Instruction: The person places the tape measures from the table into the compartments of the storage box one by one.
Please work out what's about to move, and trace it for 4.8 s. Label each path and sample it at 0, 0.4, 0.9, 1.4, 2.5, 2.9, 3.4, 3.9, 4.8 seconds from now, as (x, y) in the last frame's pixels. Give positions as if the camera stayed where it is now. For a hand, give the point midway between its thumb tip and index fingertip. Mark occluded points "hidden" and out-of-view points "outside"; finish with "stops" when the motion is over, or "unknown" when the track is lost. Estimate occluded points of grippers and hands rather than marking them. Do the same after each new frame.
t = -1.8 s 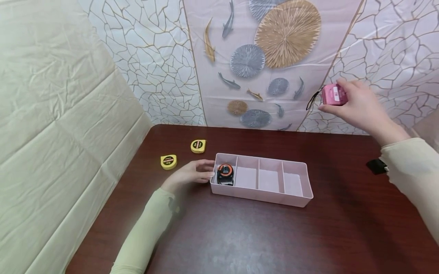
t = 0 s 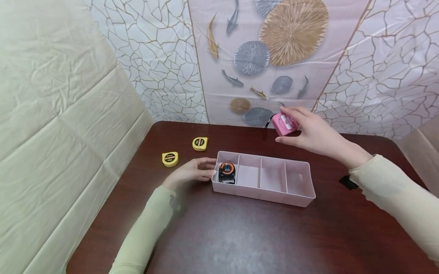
pink tape measure: (285, 123) (278, 131) (265, 145) (257, 162) (250, 171) stops
right hand: (283, 125) (276, 132) (265, 146) (256, 163) (249, 171) stops

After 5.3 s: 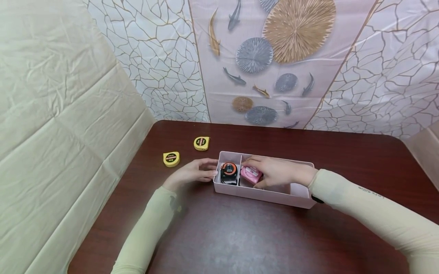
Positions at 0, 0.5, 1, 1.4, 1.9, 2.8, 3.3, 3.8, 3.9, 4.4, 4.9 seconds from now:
right hand: (251, 175) (252, 173) (254, 169) (258, 165) (267, 158) (292, 152) (304, 152) (309, 163) (309, 163) (308, 168) (309, 168)

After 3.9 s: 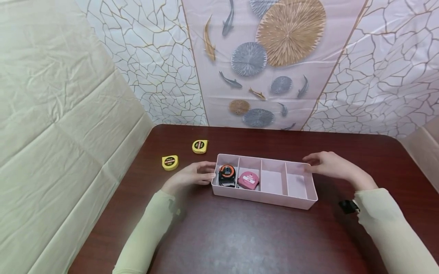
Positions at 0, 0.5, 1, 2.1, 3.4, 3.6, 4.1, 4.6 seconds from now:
left hand: (221, 170) (220, 170) (221, 170) (184, 146) (178, 160) (180, 161) (177, 158) (175, 158)

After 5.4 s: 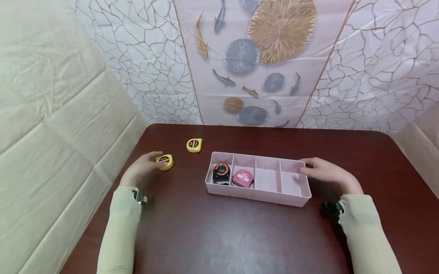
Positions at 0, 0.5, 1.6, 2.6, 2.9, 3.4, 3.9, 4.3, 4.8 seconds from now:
yellow tape measure: (165, 161) (164, 161) (163, 158) (159, 133) (158, 123) (159, 119) (176, 115) (191, 113) (216, 118)
left hand: (171, 158) (172, 163) (170, 159) (166, 135) (165, 126) (166, 122) (182, 118) (197, 117) (222, 121)

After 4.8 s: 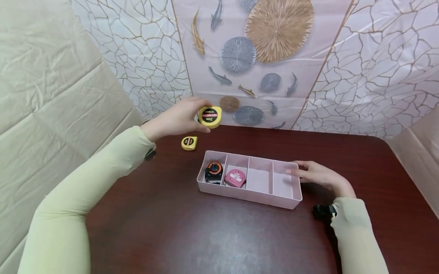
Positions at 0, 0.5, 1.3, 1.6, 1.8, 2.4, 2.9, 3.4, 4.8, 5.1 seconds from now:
yellow tape measure: (210, 116) (230, 121) (258, 138) (259, 146) (260, 152) (261, 164) (262, 170) (262, 174) (260, 178) (259, 182)
left hand: (216, 119) (236, 125) (262, 141) (263, 148) (263, 154) (265, 165) (265, 171) (266, 175) (264, 180) (266, 179)

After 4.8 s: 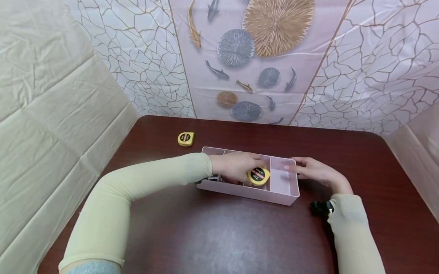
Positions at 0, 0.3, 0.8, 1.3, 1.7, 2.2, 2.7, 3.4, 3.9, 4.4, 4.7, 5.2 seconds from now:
left hand: (262, 177) (263, 176) (260, 164) (250, 139) (239, 129) (219, 113) (208, 118) (201, 133) (199, 138) stops
right hand: (288, 165) (288, 164) (287, 166) (290, 168) (296, 168) stops

